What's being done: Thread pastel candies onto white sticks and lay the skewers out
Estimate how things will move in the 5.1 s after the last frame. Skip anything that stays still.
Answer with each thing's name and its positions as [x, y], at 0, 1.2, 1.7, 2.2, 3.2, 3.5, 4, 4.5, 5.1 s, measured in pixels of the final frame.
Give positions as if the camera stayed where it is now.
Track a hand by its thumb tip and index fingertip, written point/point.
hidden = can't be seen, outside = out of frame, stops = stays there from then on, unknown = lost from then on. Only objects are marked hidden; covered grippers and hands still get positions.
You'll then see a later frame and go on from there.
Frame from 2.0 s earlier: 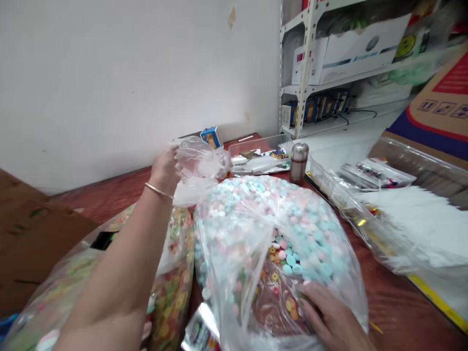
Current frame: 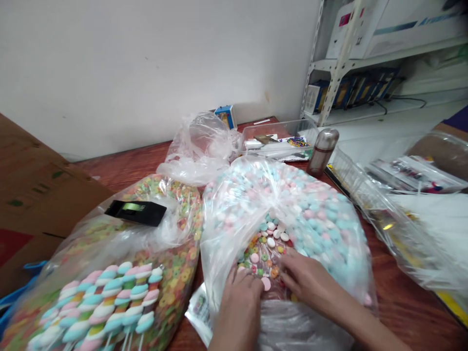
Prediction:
large clear bag of pastel marshmallows: [284, 237] [283, 238] [285, 237] [283, 235] [283, 238] [286, 242] [285, 240] [287, 244] [290, 246]
left hand: [260, 286]/[266, 293] [293, 271]/[297, 267] [247, 244]/[255, 233] [235, 250]/[245, 233] [242, 285]/[252, 279] [230, 286]/[241, 276] [233, 295]/[243, 287] [229, 311]/[239, 299] [219, 292]/[210, 274]
right hand: [284, 267]/[284, 272] [303, 251]/[306, 265] [295, 256]/[294, 267] [262, 242]/[261, 245] [273, 269]/[266, 264] [280, 303]/[275, 300] [269, 277]/[265, 280] [270, 299]/[260, 297] [261, 350]/[253, 338]

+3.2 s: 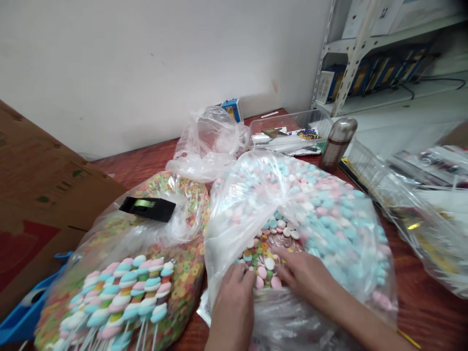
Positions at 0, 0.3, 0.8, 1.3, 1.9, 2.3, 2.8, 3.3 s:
large clear bag of pastel marshmallows: [294, 236] [297, 240] [295, 237] [298, 241] [301, 244] [300, 246] [300, 242] [299, 247]
left hand: [251, 281]/[261, 276] [239, 282]/[250, 273] [242, 290]/[252, 283] [238, 306]/[248, 295] [228, 287]/[220, 269] [224, 261]/[221, 256] [228, 279]/[214, 264] [238, 289]/[232, 268]
right hand: [283, 266]/[276, 262] [290, 301]/[285, 298] [279, 274]/[275, 277] [280, 296]/[269, 293] [271, 346]/[263, 333] [266, 321]/[268, 327] [289, 341]/[286, 335] [281, 290]/[275, 287]

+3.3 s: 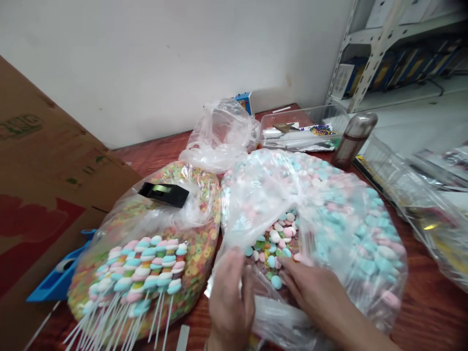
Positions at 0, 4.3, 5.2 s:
left hand: [247, 270]/[243, 249] [284, 338]/[298, 331] [299, 287]/[298, 288]
right hand: [287, 275]/[281, 273] [299, 290]/[287, 278] [305, 294]/[293, 268]

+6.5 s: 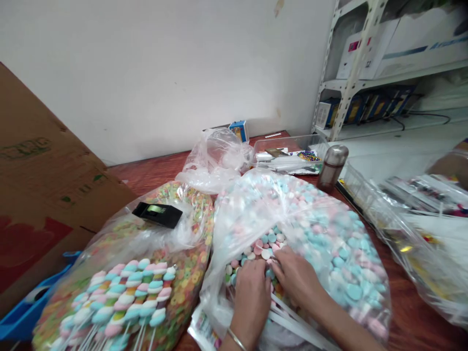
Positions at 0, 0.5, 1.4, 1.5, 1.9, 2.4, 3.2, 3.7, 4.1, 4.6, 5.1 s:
white skewer stick: [273, 259] [278, 261] [277, 264] [276, 268] [276, 273] [277, 288] [300, 276] [299, 275] [306, 276] [300, 284] [298, 293]
pink marshmallow: hidden [271, 271] [259, 261] [257, 259] [261, 264] [274, 283] [297, 274] [294, 271] [301, 274] [296, 280] [294, 289]
blue marshmallow: hidden [267, 266] hidden hidden hidden [271, 280] [292, 270] [290, 268] [297, 270] [291, 276] [290, 286]
green ring candy: hidden hidden hidden hidden hidden hidden hidden hidden hidden [287, 269] [285, 281]
left hand: [264, 278]/[270, 272] [272, 269]/[271, 259] [268, 262]/[261, 255] [267, 262]/[260, 255] [269, 267]/[264, 256] [273, 290]/[275, 274] [274, 266]/[276, 265] [283, 272]/[283, 264] [278, 270]/[282, 272] [284, 269]/[278, 269] [286, 278]/[287, 284]
right hand: [277, 261]/[274, 264] [274, 268]/[276, 276] [292, 282]/[275, 261] [296, 290]/[277, 269] [299, 295]/[279, 273] [292, 303]/[281, 303] [308, 283]/[307, 292] [301, 278]/[304, 295] [312, 289]/[304, 290] [306, 295]/[304, 306] [306, 306]/[298, 312]

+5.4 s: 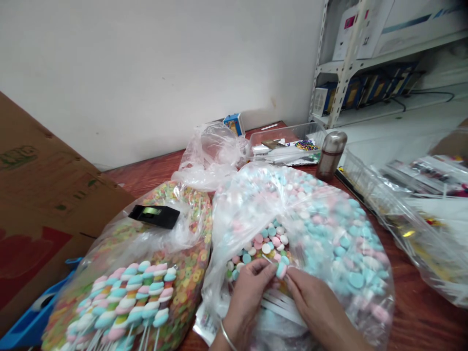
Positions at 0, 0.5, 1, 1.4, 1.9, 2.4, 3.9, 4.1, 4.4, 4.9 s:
white skewer stick: [285, 273] [269, 245] [290, 251] [290, 252] [290, 281] [289, 279] [285, 298] [297, 265] [306, 263] [300, 278]
pink marshmallow: [283, 273] [264, 243] [286, 249] [287, 247] [287, 277] [285, 275] [286, 299] [295, 263] [305, 262] [300, 277]
blue marshmallow: [280, 270] [261, 241] [283, 245] [284, 244] [283, 273] [281, 270] [282, 296] [292, 259] [301, 258] [296, 274]
green ring candy: [272, 258] [256, 239] [279, 240] [281, 239] [279, 267] [278, 265] hidden [289, 255] [297, 254] [292, 269]
white and pink marshmallow: hidden hidden [277, 260] [269, 255] [266, 250] [269, 253] hidden [286, 249] [293, 248] [287, 263]
left hand: [276, 261]/[278, 267] [259, 242]/[260, 236] [276, 252]/[279, 247] [279, 258]/[272, 247] [271, 256]/[267, 243] [274, 257]/[271, 244] [272, 273]/[288, 278] [264, 252]/[267, 243] [266, 251]/[275, 246] [273, 250]/[272, 252]
right hand: [290, 276]/[284, 284] [273, 250]/[265, 249] [281, 260]/[272, 254] [289, 262]/[284, 266] [295, 290]/[291, 303] [291, 283]/[292, 302] [287, 308]/[281, 316] [296, 272]/[294, 281] [306, 268]/[308, 284] [304, 282]/[303, 297]

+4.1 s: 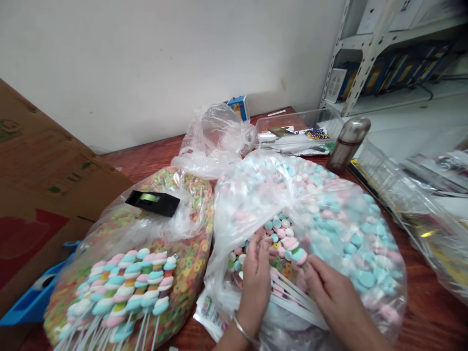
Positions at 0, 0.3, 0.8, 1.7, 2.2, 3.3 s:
white skewer stick: [304, 260] [313, 259] [305, 273] [312, 269] [309, 275] [298, 242]
pink marshmallow: [302, 258] [312, 258] [305, 272] [313, 268] [309, 275] [298, 240]
blue marshmallow: [298, 254] [308, 254] [301, 269] [308, 265] [305, 272] [295, 237]
green ring candy: [295, 250] [304, 249] [297, 264] [304, 259] [301, 266] [292, 233]
white and pink marshmallow: [292, 244] [300, 242] [291, 258] [299, 253] [296, 259] [288, 228]
orange ring candy: hidden hidden hidden hidden [291, 253] [282, 222]
left hand: [269, 246]/[272, 237] [270, 244]/[279, 239] [278, 245]/[277, 246] [278, 247]/[288, 250] [289, 251]/[288, 244] [280, 236]/[286, 237]
right hand: [303, 268]/[299, 277] [314, 265]/[314, 280] [310, 278]/[308, 292] [317, 275]/[313, 290] [315, 282]/[309, 296] [299, 248]/[291, 250]

